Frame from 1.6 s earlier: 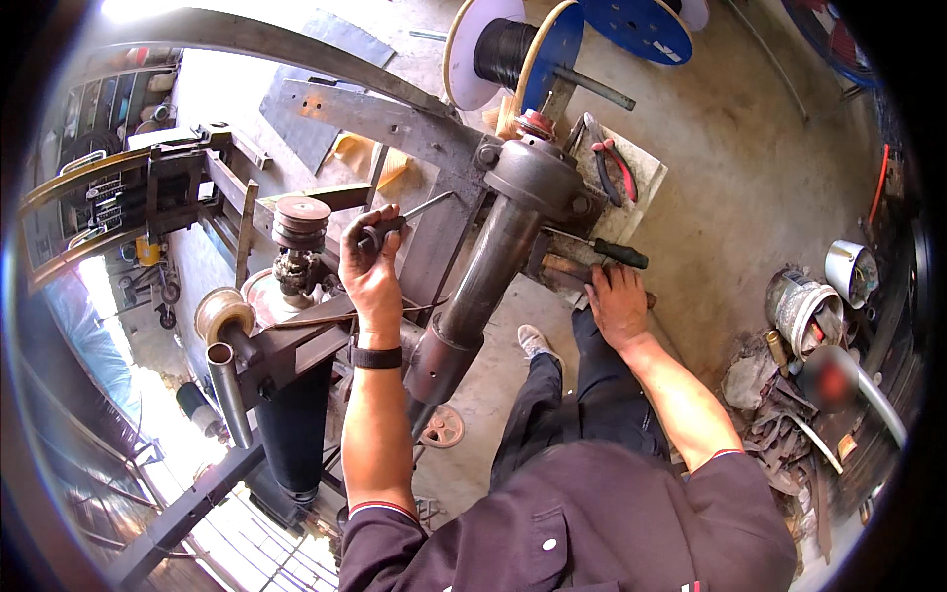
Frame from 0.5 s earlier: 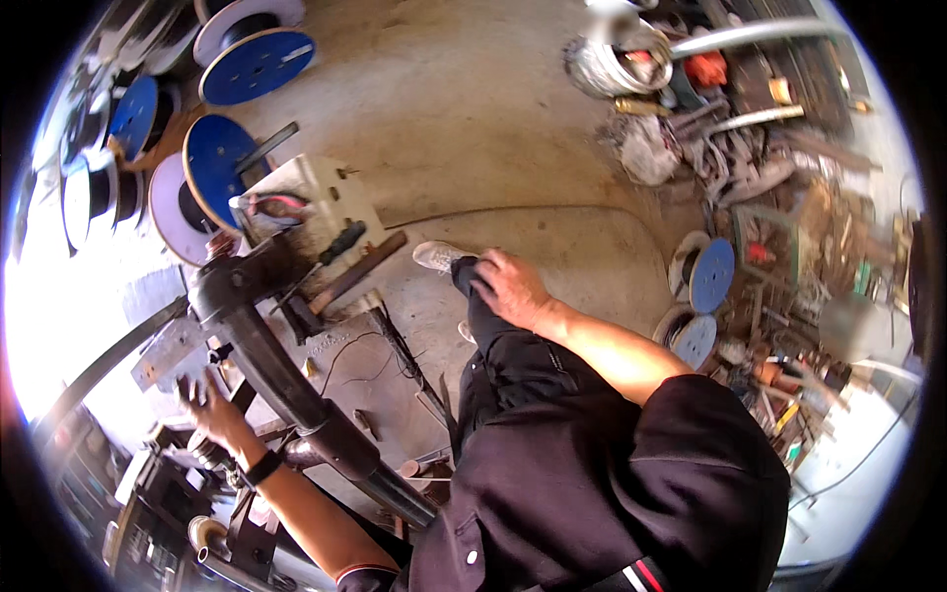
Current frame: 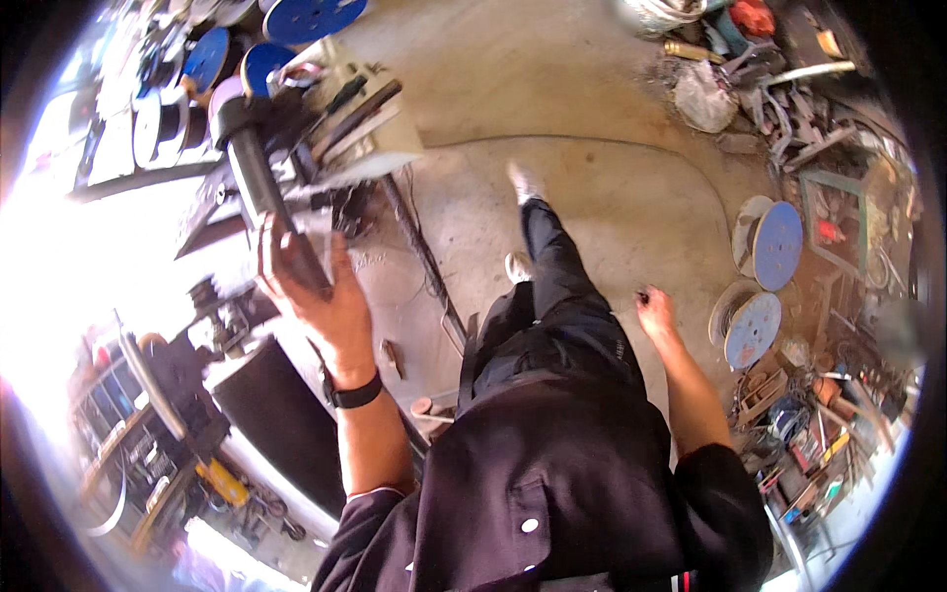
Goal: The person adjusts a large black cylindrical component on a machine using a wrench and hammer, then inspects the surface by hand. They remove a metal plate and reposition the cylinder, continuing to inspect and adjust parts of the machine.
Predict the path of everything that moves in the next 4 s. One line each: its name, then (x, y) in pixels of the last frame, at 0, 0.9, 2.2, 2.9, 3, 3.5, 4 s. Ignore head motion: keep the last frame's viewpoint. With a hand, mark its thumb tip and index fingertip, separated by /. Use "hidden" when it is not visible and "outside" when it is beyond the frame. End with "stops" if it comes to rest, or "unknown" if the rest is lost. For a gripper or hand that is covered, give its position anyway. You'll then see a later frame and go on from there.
small thin metal piece: (642, 297) hidden (681, 422) (662, 395) (670, 391) (736, 417) (758, 434)
left hand: (333, 234)/(270, 223) (631, 460)/(625, 462) (756, 408)/(758, 401) (740, 372)/(741, 366) (738, 381)/(739, 375) (739, 418)/(740, 418) (770, 428)/(767, 427)
right hand: (635, 296)/(640, 295) (588, 128)/(579, 114) (684, 420)/(679, 420) (666, 393)/(661, 394) (672, 389)/(669, 389) (734, 419)/(732, 415) (757, 439)/(755, 434)

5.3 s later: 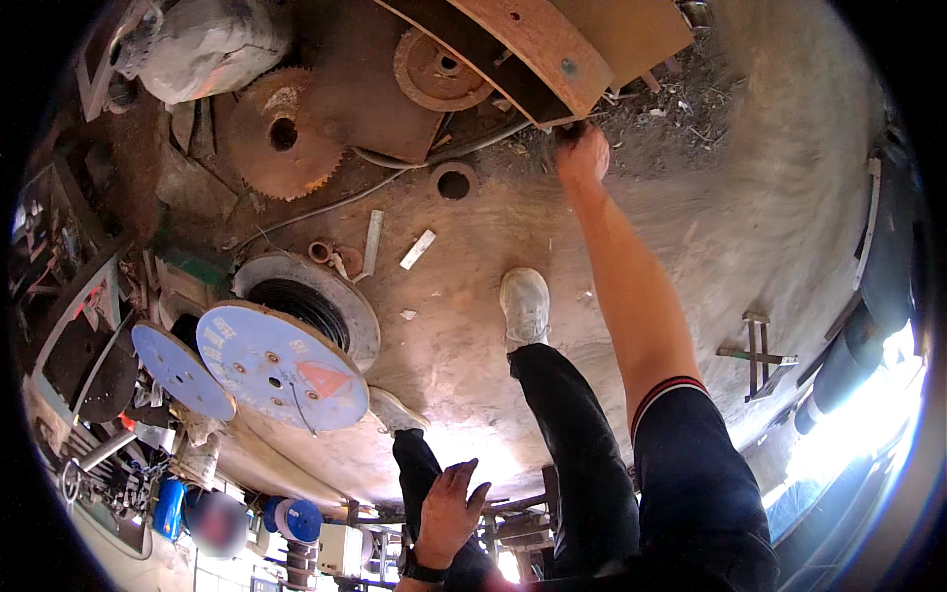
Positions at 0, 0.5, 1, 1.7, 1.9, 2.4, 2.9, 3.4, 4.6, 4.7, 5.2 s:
small thin metal piece: (567, 135) (531, 209) (715, 471) hidden hidden outside outside outside outside outside outside
left hand: (488, 486)/(474, 462) (491, 433)/(479, 399) outside/(623, 591) unknown
right hand: (564, 131)/(571, 122) (548, 210)/(543, 213) (735, 454)/(717, 436) unknown

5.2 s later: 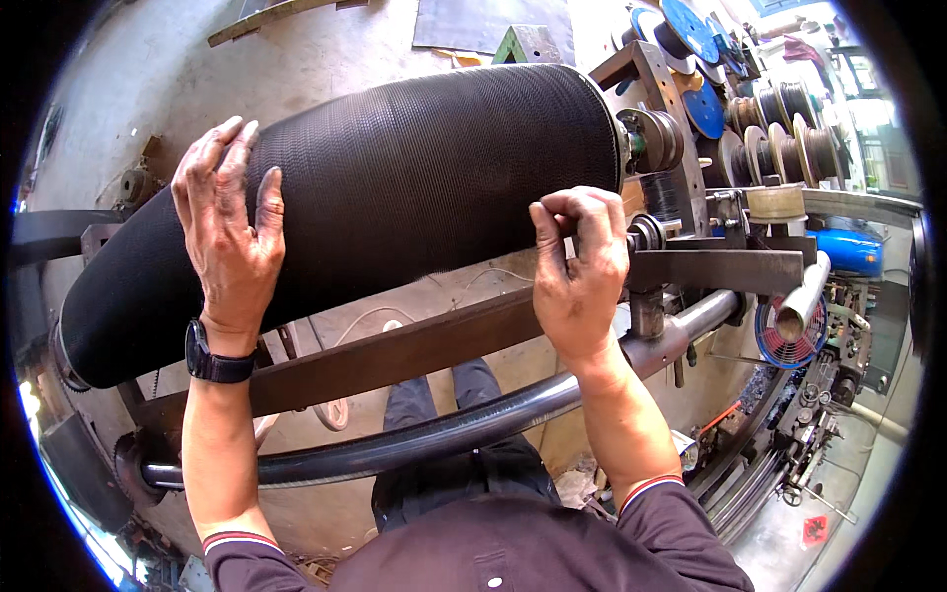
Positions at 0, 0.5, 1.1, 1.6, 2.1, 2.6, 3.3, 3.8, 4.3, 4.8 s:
small thin metal piece: (536, 204) (508, 192) (506, 196) (511, 190) (514, 184) (514, 189) (522, 186) (508, 193) (505, 188) (512, 186)
right hand: (535, 215)/(545, 205) (514, 204)/(520, 187) (512, 217)/(515, 190) (519, 195)/(527, 190) (519, 191)/(529, 189) (518, 196)/(529, 192) (530, 195)/(536, 190) (512, 221)/(514, 193) (510, 204)/(516, 194) (524, 191)/(532, 190)

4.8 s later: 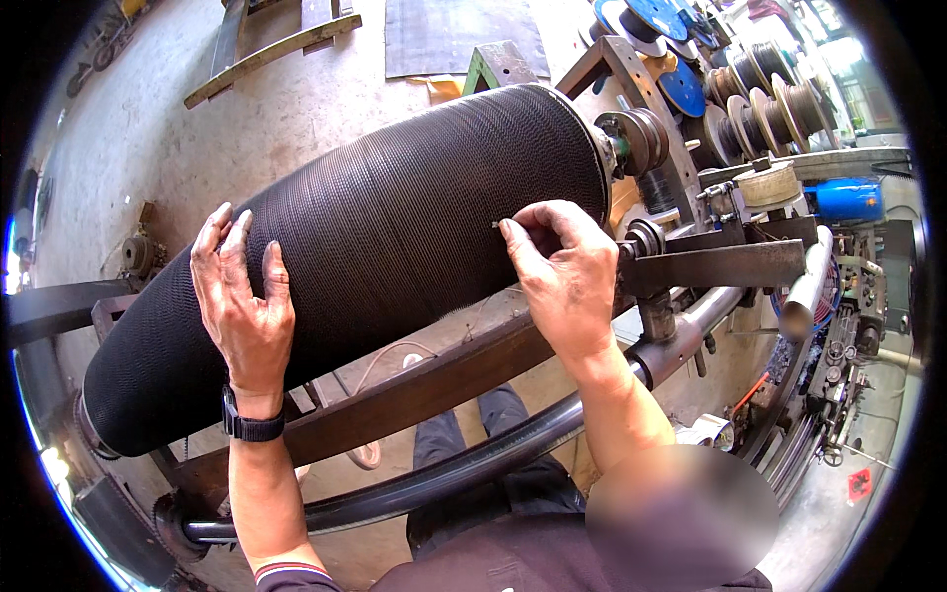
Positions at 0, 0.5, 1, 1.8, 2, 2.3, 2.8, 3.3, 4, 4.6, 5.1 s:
small thin metal piece: (500, 222) (502, 219) (533, 238) (520, 333) (526, 337) (524, 330) (534, 339) hidden hidden hidden hidden
left hand: (268, 246)/(245, 215) (276, 245)/(254, 212) (297, 280)/(266, 237) (449, 260)/(388, 179) (451, 235)/(379, 162) (441, 194)/(364, 135) (406, 122)/(374, 135) (468, 243)/(376, 169) (430, 120)/(392, 131) (398, 72)/(371, 100) (326, 245)/(257, 207)
right hand: (513, 225)/(521, 223) (509, 219)/(523, 218) (547, 242)/(534, 228) (544, 346)/(526, 326) (550, 351)/(531, 332) (546, 361)/(533, 339) (562, 364)/(543, 346) (567, 370)/(544, 356) (555, 389)/(534, 374) (591, 394)/(571, 379) (548, 409)/(517, 400)

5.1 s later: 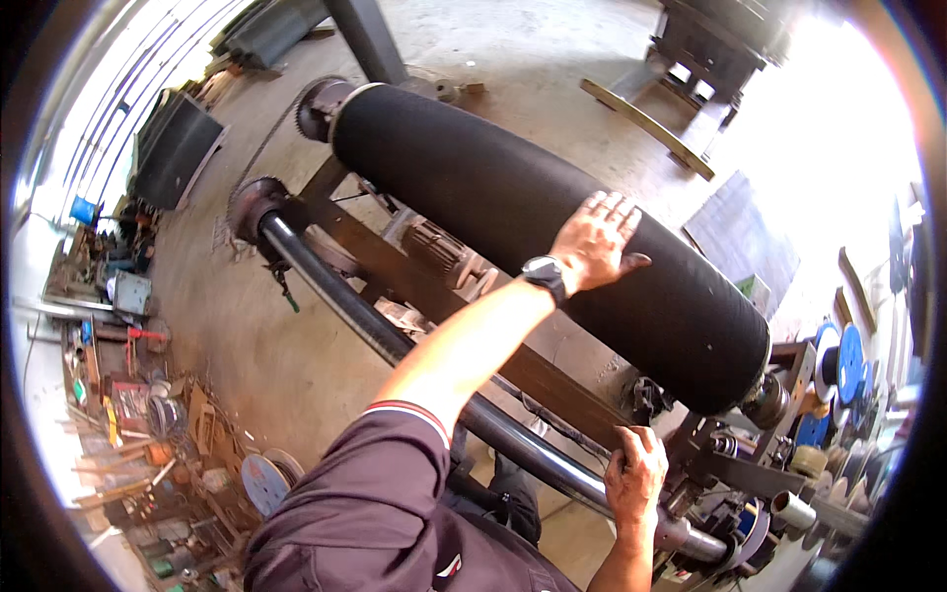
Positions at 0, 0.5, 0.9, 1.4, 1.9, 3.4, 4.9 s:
metal roller drive chain: (266, 144) (266, 144) (266, 144) (266, 144) (266, 144) (385, 261) (376, 315)
left hand: (647, 263)/(635, 207) (596, 341)/(613, 273) (277, 432)/(273, 427) (254, 415)/(255, 420) (194, 245)/(198, 248) (291, 122)/(291, 125) (368, 181)/(361, 194)
right hand: (619, 454)/(618, 430) (497, 440)/(500, 420) (312, 351)/(323, 355) (186, 308)/(189, 303) (219, 213)/(224, 208) (378, 208)/(376, 211) (374, 203)/(377, 209)

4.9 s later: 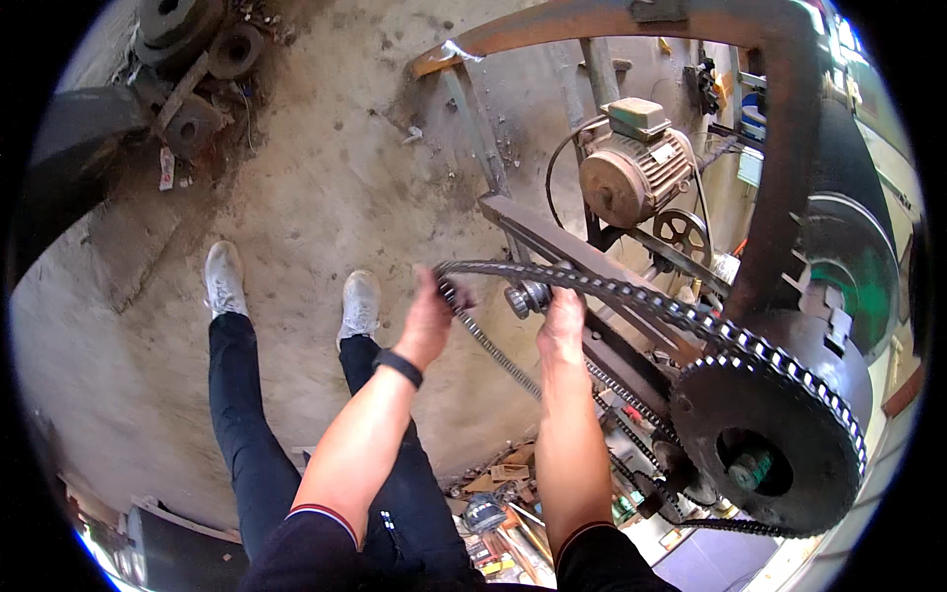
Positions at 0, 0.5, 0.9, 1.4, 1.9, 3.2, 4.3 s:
metal roller drive chain: (607, 287) (530, 203) (628, 271) (582, 399) stops
T-handle chuck wrench: hidden hidden hidden hidden hidden (838, 506) (773, 504)
left hand: (419, 264)/(461, 286) (390, 315)/(420, 323) (485, 312)/(516, 276) (262, 355)/(258, 345) (112, 464)/(115, 449) unknown
right hand: (558, 268)/(556, 262) (572, 456)/(650, 298) unknown

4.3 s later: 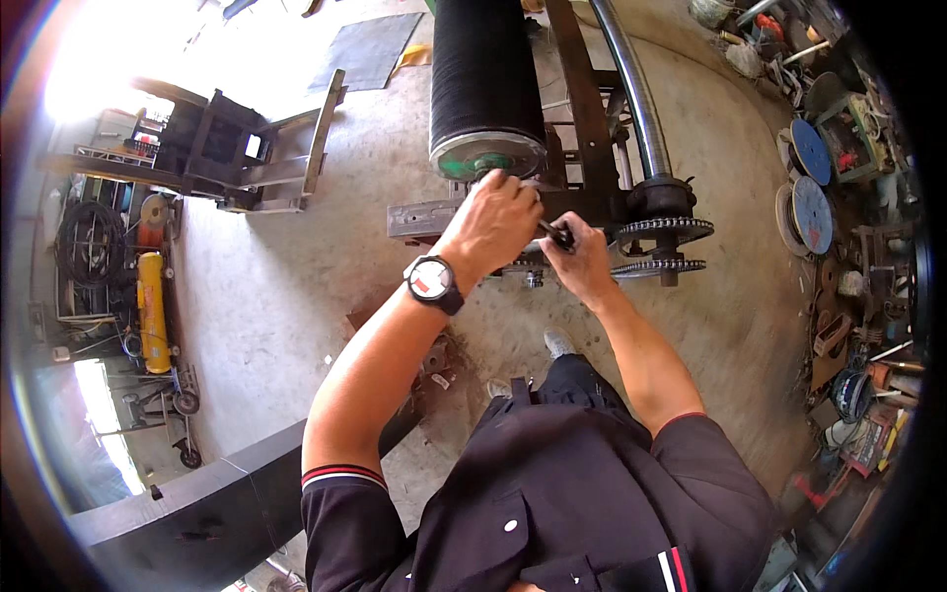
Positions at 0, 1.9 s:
T-handle chuck wrench: (553, 231) (458, 223)
left hand: (530, 222)/(525, 211) (457, 261)/(446, 264)
right hand: (539, 236)/(554, 231) (442, 164)/(462, 150)

